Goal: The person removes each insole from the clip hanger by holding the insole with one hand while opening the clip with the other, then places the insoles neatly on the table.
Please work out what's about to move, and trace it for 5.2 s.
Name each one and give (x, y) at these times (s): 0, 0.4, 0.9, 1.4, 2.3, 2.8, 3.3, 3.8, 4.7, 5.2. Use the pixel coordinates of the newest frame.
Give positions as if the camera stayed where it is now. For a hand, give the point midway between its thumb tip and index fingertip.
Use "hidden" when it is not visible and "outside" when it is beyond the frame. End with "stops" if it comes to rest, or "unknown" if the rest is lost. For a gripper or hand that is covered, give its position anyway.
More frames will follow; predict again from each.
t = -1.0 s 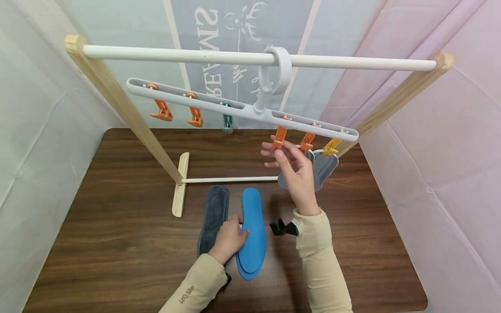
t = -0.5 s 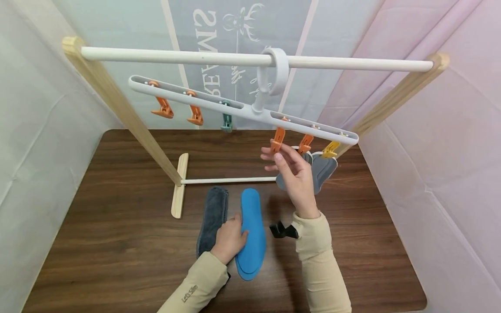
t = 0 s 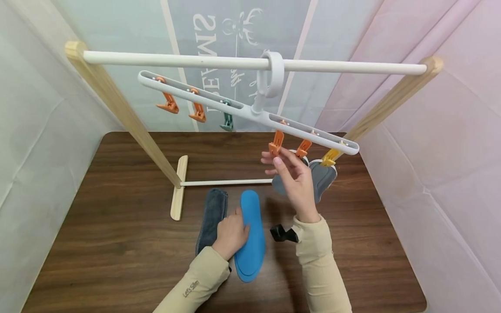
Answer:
light grey insole: (279, 183) (279, 183) (279, 183) (285, 180) (292, 182) (290, 185) (289, 188) (288, 191) (286, 199) (285, 217)
left hand: (248, 218) (262, 199) (276, 185) (286, 181) (286, 187) (286, 190) (286, 192) (286, 196) (284, 204) (283, 226)
right hand: (277, 153) (279, 157) (281, 166) (284, 169) (311, 170) (315, 158) (305, 150) (303, 146) stops

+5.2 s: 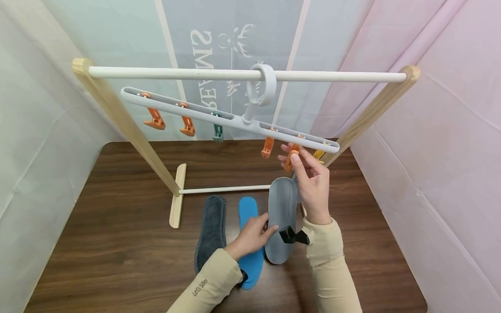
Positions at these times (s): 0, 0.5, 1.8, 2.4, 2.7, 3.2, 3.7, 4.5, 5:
light grey insole: (281, 219) (283, 225) (282, 246) (282, 244) (286, 256) stops
light grey insole: (313, 179) (313, 179) (313, 179) (313, 179) (313, 179) (313, 179) (316, 201) (314, 205) (314, 206)
left hand: (280, 230) (284, 231) (284, 242) (281, 241) (284, 232) (304, 197) (306, 198) (306, 205) (305, 207)
right hand: (296, 150) (294, 152) (294, 160) (294, 162) (295, 163) (294, 176) (320, 185) (336, 171) (333, 169)

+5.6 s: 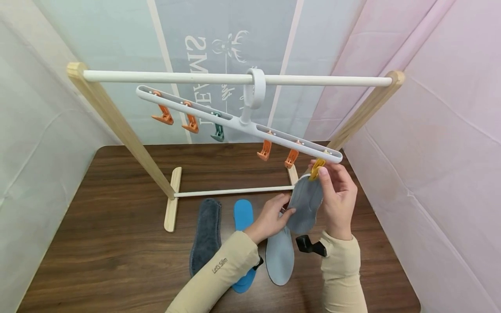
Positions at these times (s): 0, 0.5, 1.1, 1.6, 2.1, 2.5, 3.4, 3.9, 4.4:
light grey insole: (305, 204) (303, 208) (296, 213) (289, 215) (285, 229) (283, 236) (283, 237) (282, 237) hidden
left hand: (298, 213) (295, 218) (289, 223) (287, 222) (282, 233) (280, 238) (278, 237) (276, 238) unknown
right hand: (326, 165) (325, 164) (325, 163) (330, 160) (337, 156) (339, 156) (338, 160) (338, 160) unknown

